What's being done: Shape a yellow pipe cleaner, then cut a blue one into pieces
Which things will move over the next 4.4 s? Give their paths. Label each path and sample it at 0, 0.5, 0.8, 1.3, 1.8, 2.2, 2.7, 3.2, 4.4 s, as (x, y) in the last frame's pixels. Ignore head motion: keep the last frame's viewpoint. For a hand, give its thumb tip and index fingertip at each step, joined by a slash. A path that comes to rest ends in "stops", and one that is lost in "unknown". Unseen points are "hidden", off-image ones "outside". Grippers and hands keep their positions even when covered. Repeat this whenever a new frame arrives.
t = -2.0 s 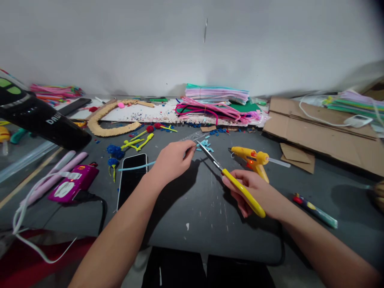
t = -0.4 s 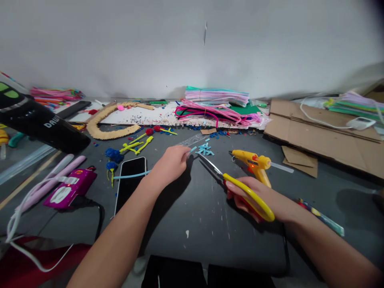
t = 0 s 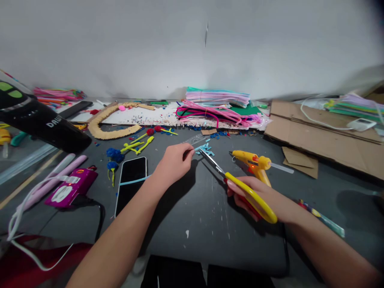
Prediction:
left hand: (194, 152)/(195, 155) (196, 154)/(198, 158) (195, 155)/(198, 159) (195, 155)/(198, 160) (192, 157)/(191, 163) (189, 154)/(188, 160) (194, 153)/(193, 160) (193, 154)/(193, 161) (190, 156)/(189, 161)
right hand: (227, 182)/(230, 197) (225, 184)/(234, 198) (224, 185)/(236, 198) (224, 186)/(235, 198) (218, 182)/(233, 195) (223, 182)/(232, 195) (225, 180)/(227, 196) (225, 183)/(230, 197) (218, 182)/(229, 196)

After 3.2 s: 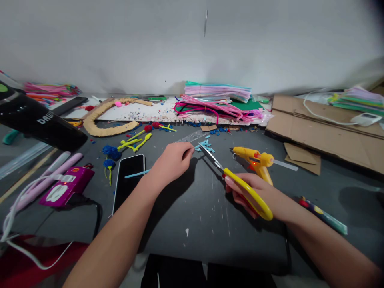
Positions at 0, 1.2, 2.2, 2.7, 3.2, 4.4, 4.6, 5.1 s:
right hand: (225, 181)/(230, 194) (218, 179)/(230, 194) (217, 181)/(231, 194) (229, 180)/(229, 195) (224, 183)/(235, 196) (221, 186)/(235, 197) (217, 189)/(234, 196) (218, 184)/(234, 193)

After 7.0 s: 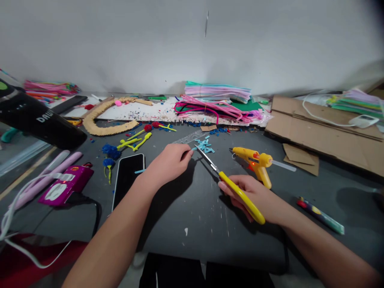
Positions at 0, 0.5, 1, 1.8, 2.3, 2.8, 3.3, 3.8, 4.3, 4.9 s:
yellow and red handled scissors: (226, 179) (228, 174) (233, 176) (229, 178) (223, 179) (234, 175) (231, 178) (230, 177) (225, 178) (232, 174)
light blue pipe cleaner: (142, 171) (189, 149) (193, 145) (195, 148) (189, 152) (190, 144) (195, 148) (196, 148) (189, 151) (187, 142)
left hand: (193, 153)/(189, 162) (185, 152)/(183, 160) (191, 148)/(188, 157) (193, 151)/(192, 159) (188, 154)/(184, 161) (186, 148)/(184, 156) (191, 151)/(190, 160) (192, 152)/(190, 161) (187, 153)/(183, 160) (185, 145)/(181, 152)
right hand: (219, 187)/(232, 197) (217, 180)/(231, 193) (228, 180)/(227, 197) (222, 184)/(231, 197) (212, 190)/(231, 197) (229, 179)/(227, 196) (223, 182)/(228, 197) (222, 183)/(230, 196) (216, 185)/(229, 197) (226, 179)/(226, 196)

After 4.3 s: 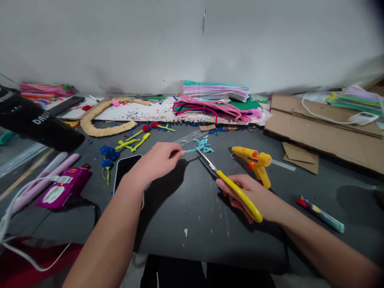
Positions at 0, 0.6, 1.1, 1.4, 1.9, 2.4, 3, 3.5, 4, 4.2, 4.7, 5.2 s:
yellow and red handled scissors: (224, 178) (232, 174) (229, 177) (229, 177) (228, 177) (224, 179) (231, 175) (230, 176) (229, 177) (229, 177) (229, 177) (225, 178)
light blue pipe cleaner: (188, 151) (186, 142) (193, 146) (193, 146) (194, 147) (188, 149) (192, 146) (193, 145) (195, 147) (195, 147) (195, 147) (190, 149)
left hand: (185, 153)/(181, 160) (183, 145)/(179, 152) (191, 148)/(188, 157) (192, 149)/(189, 157) (192, 150)/(189, 158) (184, 151)/(180, 159) (190, 149)/(187, 157) (190, 147)/(188, 156) (193, 150)/(187, 159) (193, 150)/(187, 160) (193, 150)/(188, 160) (188, 151)/(184, 158)
right hand: (215, 185)/(228, 197) (225, 179)/(225, 196) (222, 181)/(225, 197) (222, 183)/(226, 197) (220, 183)/(228, 197) (213, 188)/(230, 196) (225, 179)/(225, 195) (222, 181)/(228, 196) (221, 183)/(228, 196) (221, 182)/(228, 196) (221, 183)/(228, 196) (214, 186)/(231, 196)

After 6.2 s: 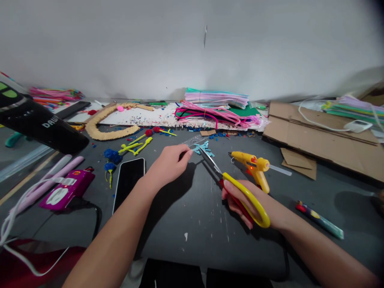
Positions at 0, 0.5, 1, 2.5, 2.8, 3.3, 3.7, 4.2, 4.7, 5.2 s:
left hand: (193, 152)/(189, 160) (194, 154)/(190, 163) (194, 154)/(189, 163) (192, 152)/(190, 161) (194, 154)/(191, 163) (196, 154)/(192, 164) (195, 154)/(192, 164) (195, 154)/(191, 164) (189, 157)/(182, 167) (190, 151)/(187, 160)
right hand: (223, 181)/(222, 200) (220, 186)/(225, 200) (219, 187)/(226, 201) (222, 185)/(225, 201) (219, 187)/(228, 201) (219, 188)/(229, 201) (220, 187)/(228, 201) (219, 189)/(230, 202) (217, 189)/(230, 201) (225, 184)/(226, 200)

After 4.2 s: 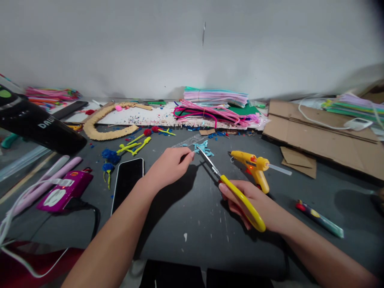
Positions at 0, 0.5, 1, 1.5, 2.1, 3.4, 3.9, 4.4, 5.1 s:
yellow and red handled scissors: (227, 182) (228, 177) (230, 179) (231, 183) (229, 182) (227, 183) (223, 180) (232, 177) (229, 180)
light blue pipe cleaner: (195, 152) (190, 153) (190, 148) (193, 149) (194, 150) (195, 151) (190, 152) (192, 143) (195, 146)
left hand: (194, 154)/(190, 164) (188, 157)/(181, 167) (188, 151)/(186, 159) (192, 152)/(190, 160) (193, 152)/(191, 161) (194, 154)/(190, 162) (187, 155)/(182, 163) (187, 147)/(185, 156) (194, 151)/(190, 161)
right hand: (218, 189)/(229, 202) (216, 189)/(230, 201) (224, 184)/(226, 200) (224, 190)/(226, 202) (221, 186)/(228, 201) (218, 190)/(230, 202) (210, 190)/(228, 200) (226, 181)/(223, 199) (219, 187)/(229, 200)

